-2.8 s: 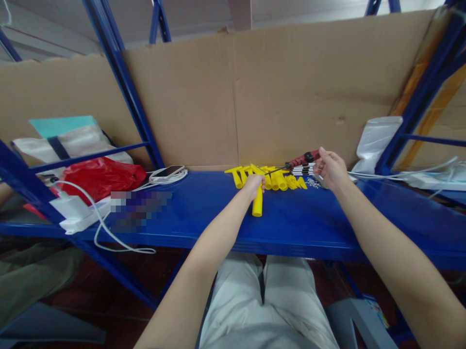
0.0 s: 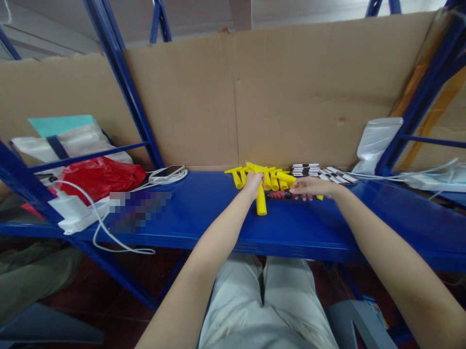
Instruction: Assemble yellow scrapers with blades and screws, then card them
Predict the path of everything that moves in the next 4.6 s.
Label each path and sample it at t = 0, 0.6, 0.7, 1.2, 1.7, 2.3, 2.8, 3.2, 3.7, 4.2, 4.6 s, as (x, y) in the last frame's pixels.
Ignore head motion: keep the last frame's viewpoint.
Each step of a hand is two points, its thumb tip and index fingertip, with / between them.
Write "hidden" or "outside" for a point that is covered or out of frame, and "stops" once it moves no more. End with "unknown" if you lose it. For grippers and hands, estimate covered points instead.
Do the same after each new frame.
yellow plastic scraper: (261, 192) (261, 192) (261, 192) (261, 192) (262, 191) (271, 176) stops
yellow plastic scraper: (288, 178) (291, 179) (290, 176) (275, 169) (282, 183) stops
left hand: (265, 177)/(262, 174) (264, 177)/(262, 174) (263, 176)/(261, 174) (263, 175)/(261, 172) (266, 176)/(264, 171) (270, 180)/(280, 173) (270, 181)/(281, 173) (272, 182)/(283, 172) (275, 183)/(284, 171) (273, 182)/(281, 169) (273, 180)/(279, 167)
right hand: (287, 191)/(294, 192) (299, 180)/(295, 178) (298, 174)/(292, 173) (271, 170)/(265, 171) (300, 165)/(291, 164) unknown

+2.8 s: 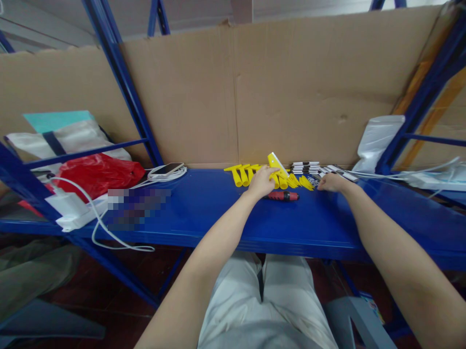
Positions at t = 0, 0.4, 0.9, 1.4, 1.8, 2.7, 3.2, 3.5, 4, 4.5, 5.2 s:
yellow plastic scraper: (272, 174) (274, 174) (275, 175) (275, 175) (274, 174) (274, 175) (274, 176) (272, 181) (271, 188) (271, 187) (274, 192)
left hand: (270, 179)/(281, 171) (272, 180)/(283, 170) (275, 181)/(284, 169) (273, 180)/(281, 167) (272, 178)/(279, 165) (272, 180)/(280, 166) (271, 179)/(284, 167) (275, 177)/(282, 161) (280, 180)/(277, 164) (278, 178)/(273, 163) (285, 184)/(282, 170)
right hand: (319, 188)/(320, 191) (301, 173)/(302, 176) (284, 173)/(288, 176) (282, 175)/(285, 176) (285, 172)/(290, 168) (286, 172)/(288, 170) (292, 163)/(293, 163) (320, 174)/(320, 178) (319, 186)/(316, 188) (319, 187)/(318, 190) (296, 172)/(296, 174)

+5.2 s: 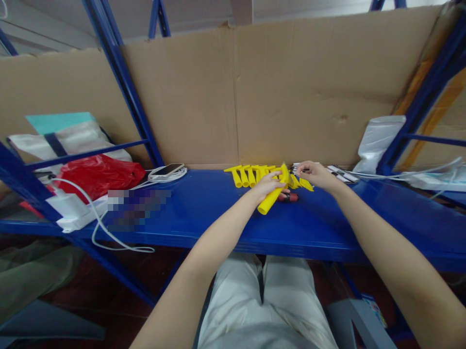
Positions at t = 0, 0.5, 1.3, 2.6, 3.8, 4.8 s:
yellow plastic scraper: (275, 193) (275, 194) (274, 193) (266, 185) stops
red and black screwdriver: (282, 197) (282, 197) (282, 197) (277, 196) (281, 191) (310, 166)
left hand: (286, 185)/(283, 171) (288, 187)/(287, 171) (287, 186)/(287, 171) (272, 174)/(263, 163) stops
right hand: (296, 173)/(296, 175) (290, 173)/(293, 175) (288, 172)/(288, 170) (290, 197)/(288, 196) (289, 194)/(295, 193) (316, 145)/(323, 153)

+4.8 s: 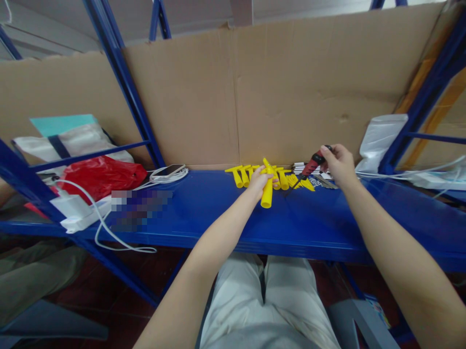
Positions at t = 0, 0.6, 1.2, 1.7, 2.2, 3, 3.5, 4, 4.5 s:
yellow plastic scraper: (268, 185) (270, 189) (273, 192) (273, 193) (272, 189) (263, 181) stops
red and black screwdriver: (311, 166) (330, 154) (326, 155) (327, 155) (317, 150) (303, 150) (307, 153) (305, 150) (308, 153)
left hand: (274, 175)/(265, 164) (279, 178)/(272, 167) (285, 183)/(283, 174) (284, 184)/(286, 173) (278, 179)/(275, 167) (266, 170)/(258, 153) (267, 169)/(261, 151) stops
right hand: (317, 145)/(324, 153) (357, 137)/(355, 145) (349, 140)/(349, 147) (352, 136)/(352, 146) (340, 135)/(343, 141) (328, 138)/(326, 151) (334, 137)/(326, 148) (330, 139)/(329, 150) (335, 136)/(324, 147)

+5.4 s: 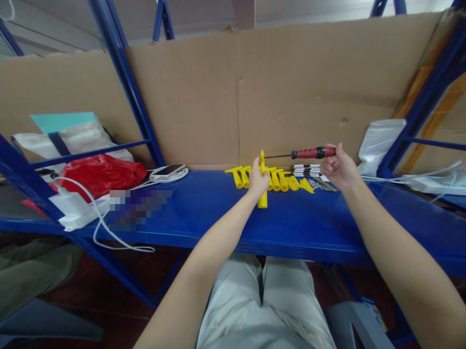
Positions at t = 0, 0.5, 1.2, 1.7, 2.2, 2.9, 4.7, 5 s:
red and black screwdriver: (307, 153) (307, 153) (306, 151) (306, 154) (306, 154) (304, 154) (314, 165) (301, 173)
left hand: (266, 172)/(262, 153) (266, 171)/(262, 153) (266, 171)/(262, 154) (267, 171)/(263, 154) (267, 172)/(263, 154) (266, 171)/(262, 153) (272, 175)/(274, 157) (270, 175)/(273, 157)
right hand: (336, 139)/(327, 146) (333, 139)/(330, 154) (334, 139)/(331, 151) (336, 139)/(326, 147) (331, 141)/(329, 152) (327, 143)/(327, 153) (329, 148)/(338, 159) (308, 155)/(318, 163)

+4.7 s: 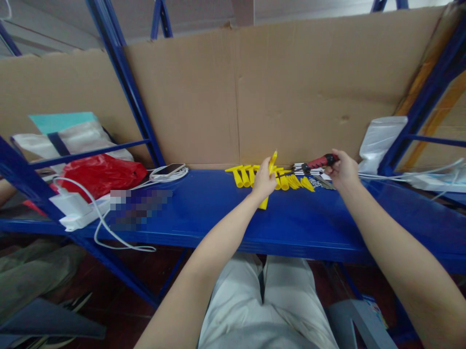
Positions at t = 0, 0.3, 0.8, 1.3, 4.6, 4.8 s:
red and black screwdriver: (315, 164) (302, 171) (283, 190) (281, 190) (284, 191) (284, 191)
left hand: (272, 174)/(274, 156) (270, 174)/(273, 156) (270, 174)/(273, 156) (268, 177)/(270, 164) (273, 182)/(275, 177) (273, 181)/(275, 175)
right hand: (330, 146)/(339, 157) (308, 154)/(319, 161) (288, 194)/(297, 191) (289, 192)/(296, 195) unknown

